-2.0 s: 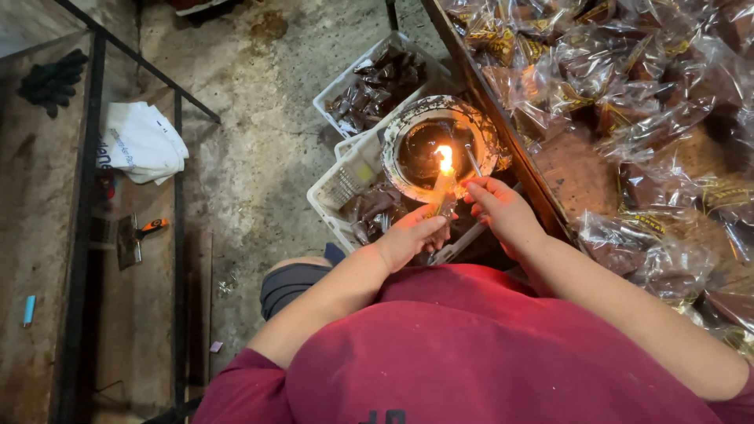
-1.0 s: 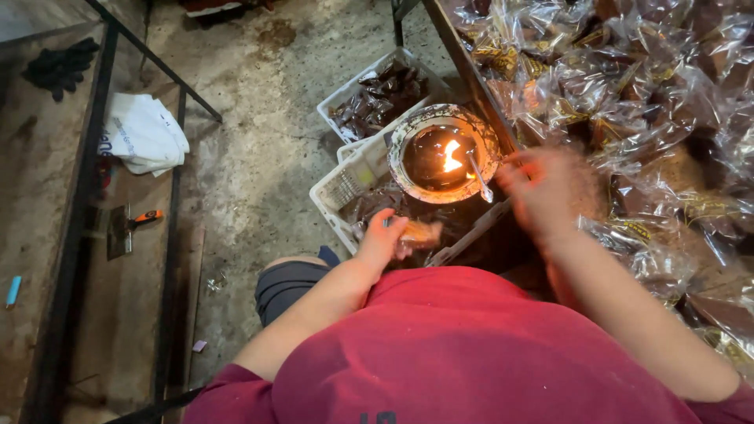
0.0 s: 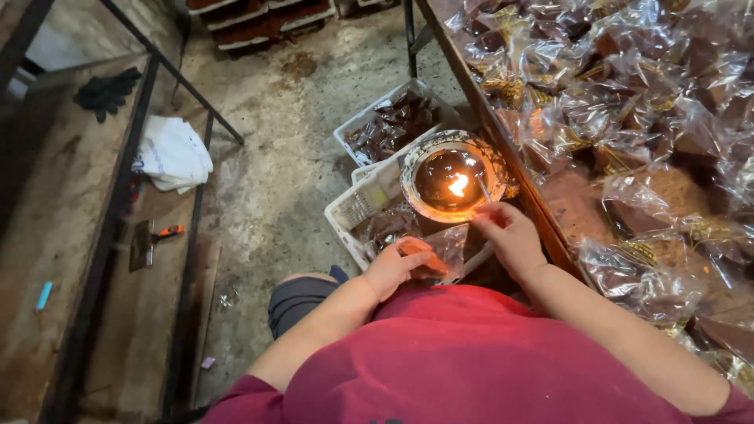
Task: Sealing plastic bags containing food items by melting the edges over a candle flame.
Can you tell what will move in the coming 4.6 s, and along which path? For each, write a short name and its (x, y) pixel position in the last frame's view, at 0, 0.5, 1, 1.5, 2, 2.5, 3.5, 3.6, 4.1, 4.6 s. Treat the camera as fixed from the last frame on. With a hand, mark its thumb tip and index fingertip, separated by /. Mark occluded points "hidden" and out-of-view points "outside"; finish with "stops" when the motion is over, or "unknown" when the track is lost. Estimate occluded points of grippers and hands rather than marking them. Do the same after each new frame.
clear bag of brown food with gold label: (436, 256) (441, 250) (446, 261) (443, 259) (454, 258) (444, 229) (398, 243) (398, 243) hidden hidden
left hand: (433, 258)/(432, 246) (432, 248)/(430, 239) (439, 254)/(438, 251) (432, 251)/(430, 229) (469, 268)/(470, 252) (447, 221)/(458, 232) (384, 240)/(369, 230) (362, 247)/(347, 237) (299, 281)/(292, 277) (296, 272)/(294, 272)
right hand: (464, 224)/(470, 214) (457, 232)/(456, 233) (455, 250)/(474, 194) (453, 242)/(462, 257) (459, 222)/(461, 224) (501, 196)/(497, 193) (476, 215)/(482, 229) (499, 203)/(499, 207) (533, 227)/(547, 193) (538, 225)/(552, 204)

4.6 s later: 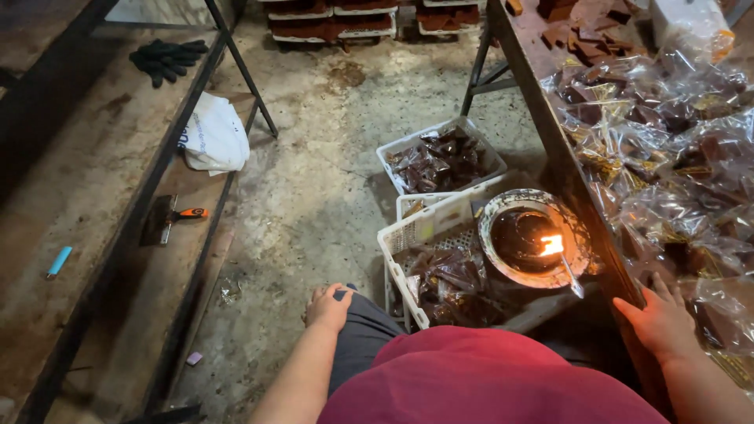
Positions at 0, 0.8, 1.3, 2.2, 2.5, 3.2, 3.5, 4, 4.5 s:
clear bag of brown food with gold label: hidden hidden hidden hidden hidden (628, 251) (675, 250) (612, 251) (519, 315)
left hand: (349, 290)/(342, 288) (320, 301)/(315, 300) (330, 296)/(322, 295) (324, 309)/(312, 305) (332, 311)/(318, 303) (419, 307)/(405, 318) (412, 306)/(398, 306) (499, 286)/(496, 271) (510, 296)/(507, 302)
right hand: (615, 299)/(629, 280) (617, 301)/(634, 281) (612, 297)/(628, 276) (620, 259)/(633, 253) (641, 245)/(649, 251) (613, 259)/(632, 248) (658, 246)/(673, 250) (613, 261)/(607, 255) (539, 288)/(533, 270)

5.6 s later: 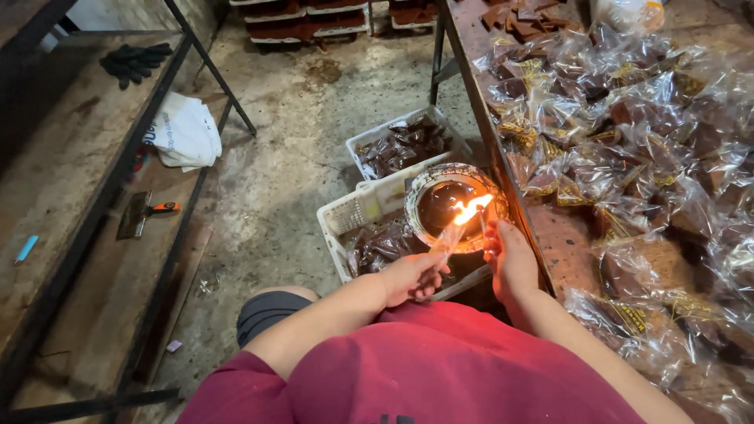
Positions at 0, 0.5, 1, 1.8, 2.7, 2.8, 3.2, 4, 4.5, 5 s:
clear bag of brown food with gold label: (441, 253) (448, 264) (407, 270) hidden hidden hidden hidden hidden hidden hidden
clear bag of brown food with gold label: (615, 221) (615, 221) (615, 221) (462, 228) (410, 272) (412, 277) (419, 279) (431, 266) (436, 257) (422, 270)
left hand: (444, 258)/(447, 272) (438, 262)/(440, 264) (406, 256)/(402, 249) (419, 275)/(406, 237) (412, 264)/(408, 252) (411, 263)/(409, 258) (414, 264)/(410, 264) (438, 282)/(434, 279) (442, 253)/(446, 263) (421, 270)/(414, 246)
right hand: (500, 222)/(490, 222) (454, 241)/(456, 250) (478, 227)/(480, 235) (469, 237)/(474, 213) (427, 270)/(423, 259) (428, 269)/(417, 250) (439, 256)/(437, 235) (500, 224)/(497, 237) (486, 225)/(477, 237) (431, 268)/(438, 281)

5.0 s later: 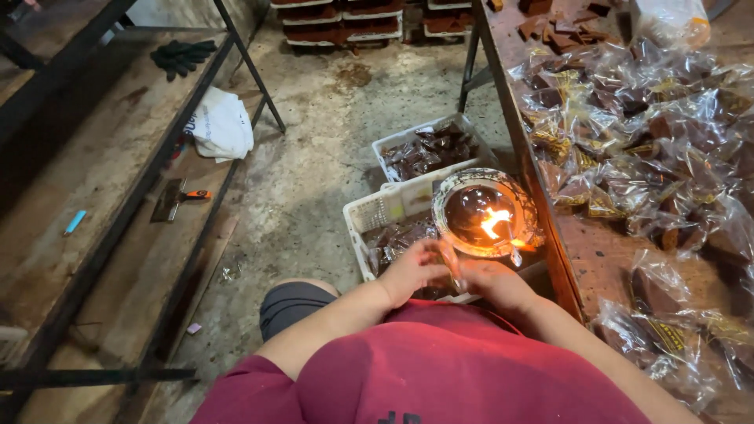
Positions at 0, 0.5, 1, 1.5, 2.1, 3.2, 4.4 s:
clear bag of brown food with gold label: (657, 286) (645, 276) (611, 236) (446, 275) (443, 274) (461, 257) (397, 254)
left hand: (447, 267)/(441, 244) (411, 248)/(402, 240) (434, 258)/(444, 254) (446, 273)/(439, 256) (441, 267)/(437, 250) (466, 247)/(470, 266) (382, 242)/(367, 236)
right hand: (458, 266)/(464, 280) (592, 242)/(600, 233) (613, 222)/(607, 205) (467, 270)/(488, 227) (461, 261)/(463, 273) (505, 232)/(493, 246) (543, 233)/(550, 227)

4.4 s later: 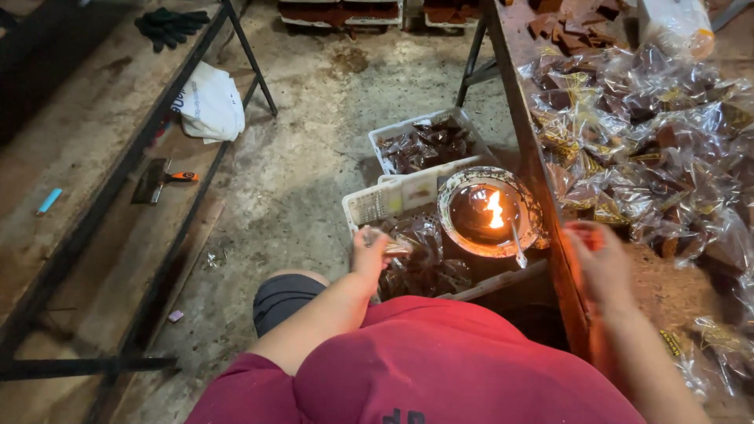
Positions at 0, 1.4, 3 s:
left hand: (386, 235)/(370, 228) (389, 238)/(377, 247) (375, 262)/(372, 275)
right hand: (556, 234)/(563, 228) (566, 305)/(583, 284) (559, 294)/(574, 270)

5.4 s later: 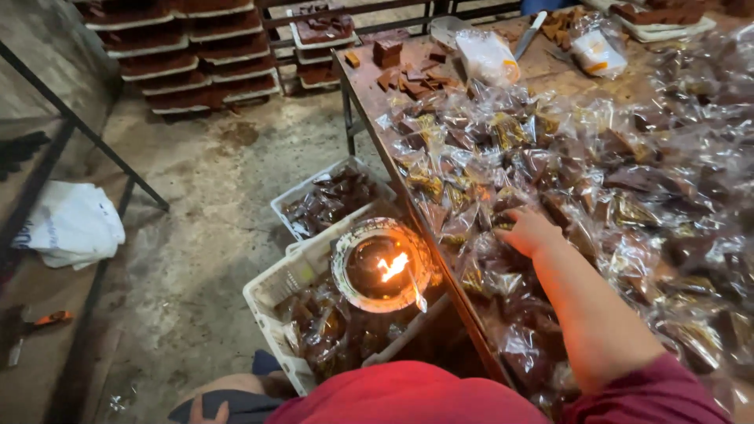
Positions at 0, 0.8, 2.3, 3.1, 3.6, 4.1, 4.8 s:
clear bag of brown food with gold label: hidden hidden (360, 338) (372, 336) (377, 324) (377, 330) (355, 348)
left hand: (223, 389)/(197, 381) (226, 388)/(209, 382) (341, 326)/(339, 326) (386, 353)/(383, 328) (386, 327)/(392, 330) (387, 342)/(389, 332) (342, 330)/(342, 327)
right hand: (491, 230)/(506, 212) (467, 255)/(487, 227) (376, 320)/(386, 326) (373, 321)/(377, 324) (430, 267)/(427, 276) (380, 306)/(389, 319) (361, 348)/(366, 354)

